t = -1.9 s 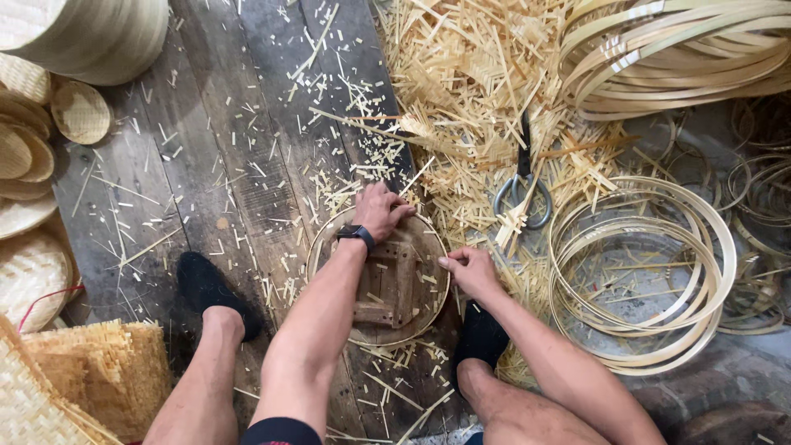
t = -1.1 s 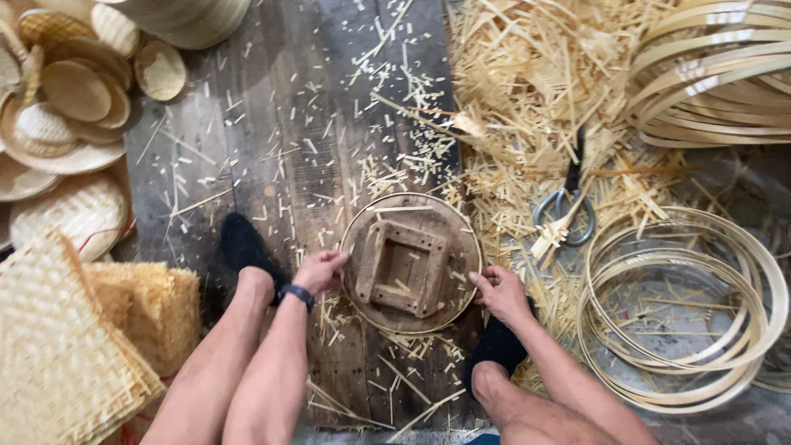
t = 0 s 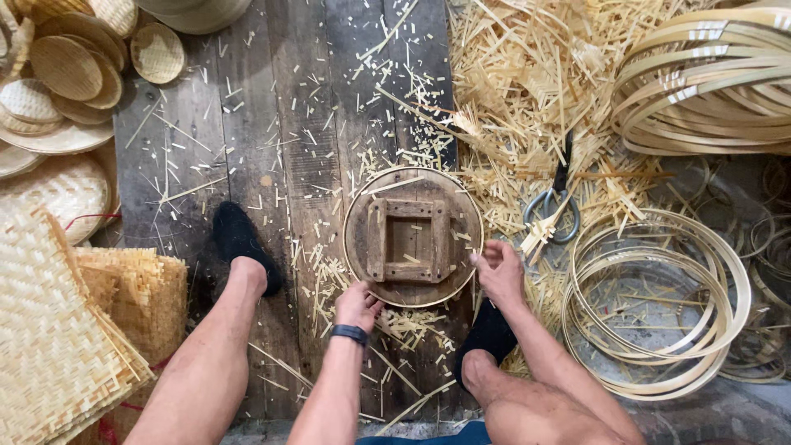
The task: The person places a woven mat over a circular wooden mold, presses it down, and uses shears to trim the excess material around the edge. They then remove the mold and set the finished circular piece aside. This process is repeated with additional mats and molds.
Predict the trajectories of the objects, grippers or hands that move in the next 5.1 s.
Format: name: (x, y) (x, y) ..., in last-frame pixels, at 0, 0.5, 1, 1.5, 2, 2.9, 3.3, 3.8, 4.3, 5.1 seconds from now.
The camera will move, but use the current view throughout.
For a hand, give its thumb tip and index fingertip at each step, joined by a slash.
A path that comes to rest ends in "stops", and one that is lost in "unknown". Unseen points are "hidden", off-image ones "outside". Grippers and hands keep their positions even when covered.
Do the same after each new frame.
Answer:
round wooden mold: (413, 237) (447, 223) (484, 302) (473, 302) (415, 233) (383, 228) (383, 228) hidden hidden hidden
round woven bamboo tray: (413, 237) (437, 216) (360, 218) (325, 23) outside stops
woven bamboo mat with orange-tinted edges: (52, 334) (52, 334) (52, 334) (52, 334) outside outside outside (390, 218) (400, 220) (388, 223)
pale square woven bamboo mat: hidden hidden hidden hidden (21, 346) outside (110, 164) (222, 239) (209, 155) (220, 160)
left hand: (368, 283)/(367, 280) (404, 258)/(389, 227) (300, 251)/(315, 243) (374, 166)/(358, 152) (108, 287)/(30, 295) outside (103, 313)/(94, 280) (315, 314)/(285, 254) (216, 237)/(212, 211) (324, 243)/(315, 245)
right hand: (474, 256)/(489, 245) (455, 218)/(449, 200) (527, 293)/(499, 282) (526, 287)/(491, 282) (480, 240)/(478, 234) (461, 275)/(446, 286) (470, 264)/(453, 272) (473, 239)/(476, 233) (482, 236)/(486, 224) (397, 269)/(393, 229)

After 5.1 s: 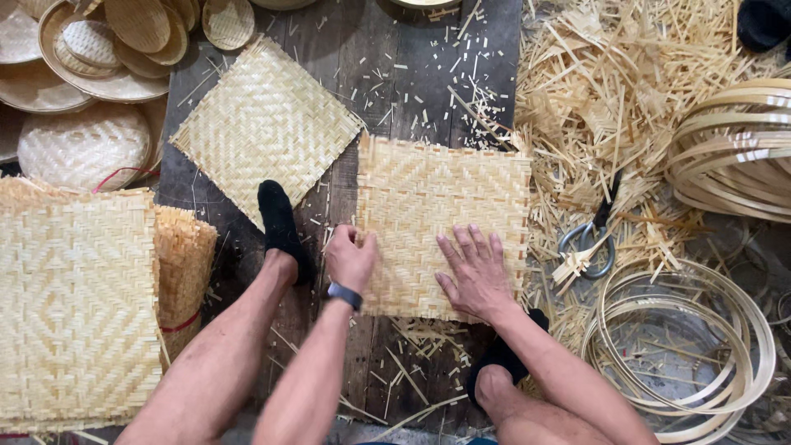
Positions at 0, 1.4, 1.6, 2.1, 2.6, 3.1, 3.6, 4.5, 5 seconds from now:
thin bamboo hoop: hidden (683, 339) (692, 344) outside (521, 231) (477, 194) (456, 215) (456, 225) (453, 224)
left hand: (368, 235)/(358, 236) (377, 226)/(364, 224) (376, 226)/(363, 221) (402, 204)/(357, 176) (400, 185)/(418, 198) (350, 178)/(366, 193) (377, 201)/(375, 198) (385, 221)/(377, 216) (384, 223)/(376, 217)
right hand: (440, 275)/(443, 235) (615, 349)/(622, 343) (656, 357)/(658, 350) outside (669, 223)/(687, 174) (615, 198)/(598, 170) (538, 223)/(544, 212) (529, 230)/(534, 223) (526, 227)/(533, 222)

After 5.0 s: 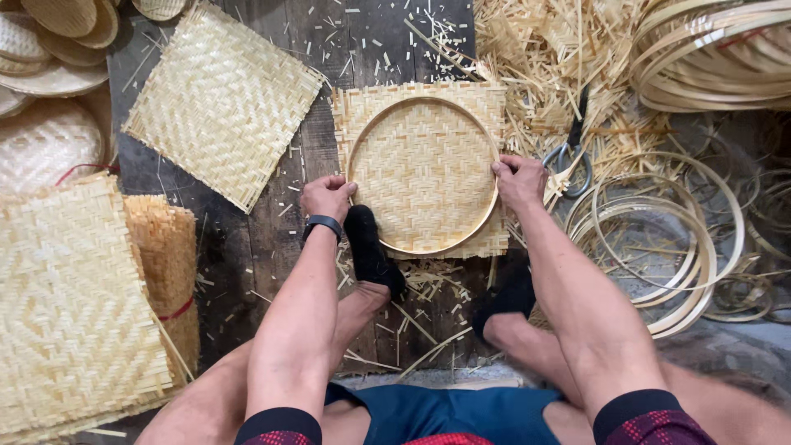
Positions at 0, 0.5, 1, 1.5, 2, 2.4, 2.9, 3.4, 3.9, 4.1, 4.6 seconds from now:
woven bamboo mat with orange-tinted edges: (421, 172) (421, 172) (432, 156) (427, 153) (428, 159) (426, 168) (428, 172) (425, 174) (426, 181) stops
thin bamboo hoop: (423, 176) (422, 175) (433, 163) (426, 166) (429, 164) (427, 170) (428, 174) (426, 176) (429, 182) stops
left hand: (351, 187)/(342, 182) (354, 185)/(347, 180) (424, 96)/(424, 92) (420, 92)/(420, 84) (431, 84)/(417, 104) (430, 87)/(421, 101) (437, 88)/(423, 105) (361, 130)/(359, 145) (343, 137)/(353, 163) (348, 143)/(358, 162) (352, 146)/(354, 159)
right hand: (496, 164)/(503, 158) (493, 162)/(499, 158) (394, 238)/(396, 194) (389, 223)/(392, 194) (446, 86)/(447, 92) (468, 103)/(465, 117) (479, 109)/(474, 141) (372, 105)/(388, 115) (358, 117)/(378, 123) (355, 128)/(387, 131) (455, 132)/(461, 110)

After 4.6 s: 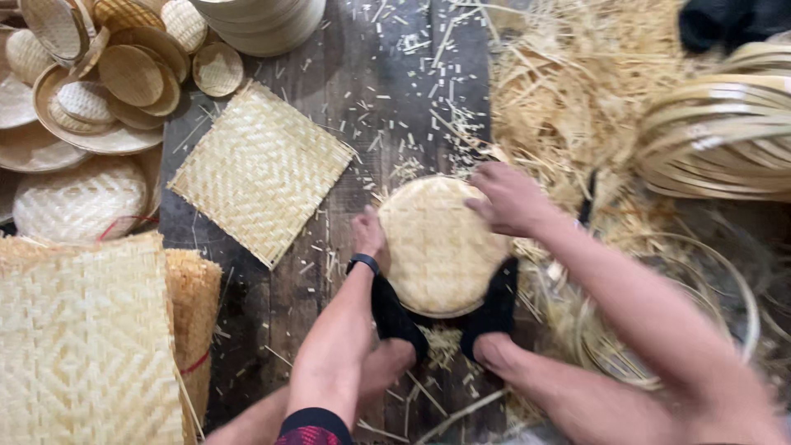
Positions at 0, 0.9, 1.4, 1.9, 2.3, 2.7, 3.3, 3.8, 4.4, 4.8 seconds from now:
round wooden mold: hidden hidden (461, 245) (462, 255) (461, 265) (529, 215) (529, 215) (472, 254) (463, 240) (460, 239)
woven bamboo mat with orange-tinted edges: (441, 245) (441, 241) (460, 243) (461, 255) (461, 265) (530, 216) (530, 216) (472, 253) (464, 239) (462, 238)
thin bamboo hoop: (441, 247) (441, 243) (461, 246) (461, 256) (461, 266) (530, 217) (530, 217) (471, 254) (462, 240) (460, 239)
metal shears with loop handles: (583, 218) (583, 218) (583, 218) (583, 218) (583, 218) (583, 218) (583, 218) (573, 224) (544, 264) (524, 256)
small woven bamboo scrap: (562, 253) (562, 253) (562, 253) (562, 253) (562, 253) (567, 248) (610, 170) hidden hidden hidden
left hand: (368, 206)/(369, 217) (361, 225)/(375, 226) (375, 215)/(386, 220) (436, 264)/(415, 229) (443, 251)/(425, 223) (707, 270)/(763, 148) (538, 250)/(484, 198) (492, 258)/(437, 225) (487, 264)/(456, 221) (476, 280)/(464, 227)
right hand: (466, 203)/(471, 184) (521, 215)/(501, 218) (543, 214)/(534, 211) (485, 243)/(471, 201) (508, 235)/(511, 218) (549, 265)/(572, 250) (603, 179)/(601, 176) (559, 258)/(586, 251) (545, 280)/(555, 262) (533, 267)/(544, 268)

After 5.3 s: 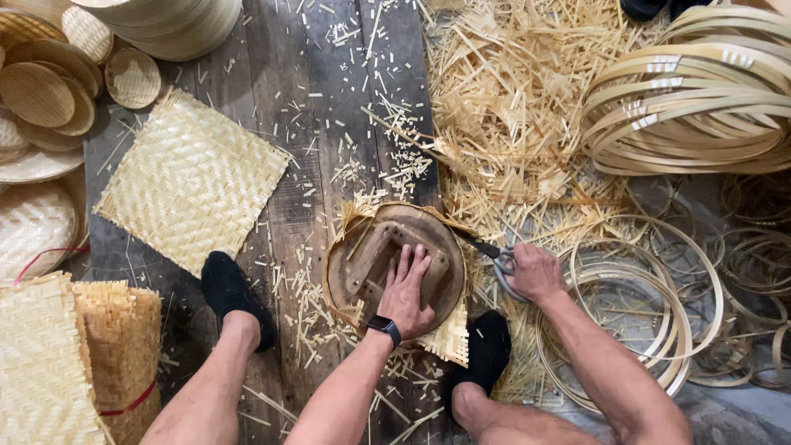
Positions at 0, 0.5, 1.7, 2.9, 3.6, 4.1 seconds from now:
metal shears with loop handles: (497, 256) (488, 245) (459, 232) (458, 237) (471, 237) (485, 247)
left hand: (427, 307)/(427, 256) (416, 315)/(431, 270) (434, 309)/(408, 263) (441, 286)/(396, 247) (415, 317)/(415, 261) (419, 297)/(398, 249)
right hand: (499, 260)/(516, 262) (490, 254)/(502, 244) (471, 235)/(487, 235) (472, 250)/(487, 231) (495, 242)/(500, 245) (478, 252)/(507, 236)

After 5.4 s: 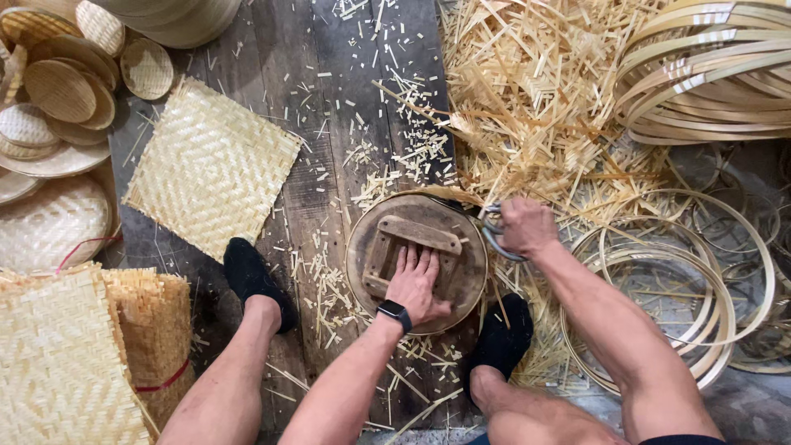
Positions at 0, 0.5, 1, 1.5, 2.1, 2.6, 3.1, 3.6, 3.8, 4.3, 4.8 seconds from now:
round wooden mold: (417, 262) (415, 264) (414, 264) (428, 267) (428, 267) (428, 267) (428, 267) (417, 257) (412, 246) (535, 258) (471, 253)
woven bamboo mat with orange-tinted edges: (417, 262) (415, 264) (414, 265) (423, 262) (425, 274) (423, 273) (429, 259) (414, 268) (389, 249) (387, 243) outside
thin bamboo hoop: (417, 262) (415, 264) (414, 265) (422, 262) (425, 274) (423, 273) (429, 260) (414, 268) (393, 251) (387, 243) outside
metal shears with loop handles: (483, 216) (480, 215) (475, 212) (593, 168) (599, 179) stops
left hand: (449, 308)/(431, 250) (424, 321)/(436, 260) (410, 324)/(435, 272) (432, 210)/(431, 211) (447, 205)/(436, 203) (366, 230)/(359, 231) (398, 315)/(391, 310) (384, 291)/(375, 296) (365, 292)/(353, 263) (371, 289)/(373, 282) (286, 213)/(256, 182)
right hand: (498, 213)/(513, 218) (517, 214)/(514, 215) (504, 215)/(510, 214) (560, 223)/(566, 214) (481, 257)/(486, 257) (486, 283)/(487, 280) (497, 274)/(499, 274) (431, 282)/(443, 247) (401, 267)/(405, 248) (572, 289)/(554, 247) (546, 245)/(496, 217)

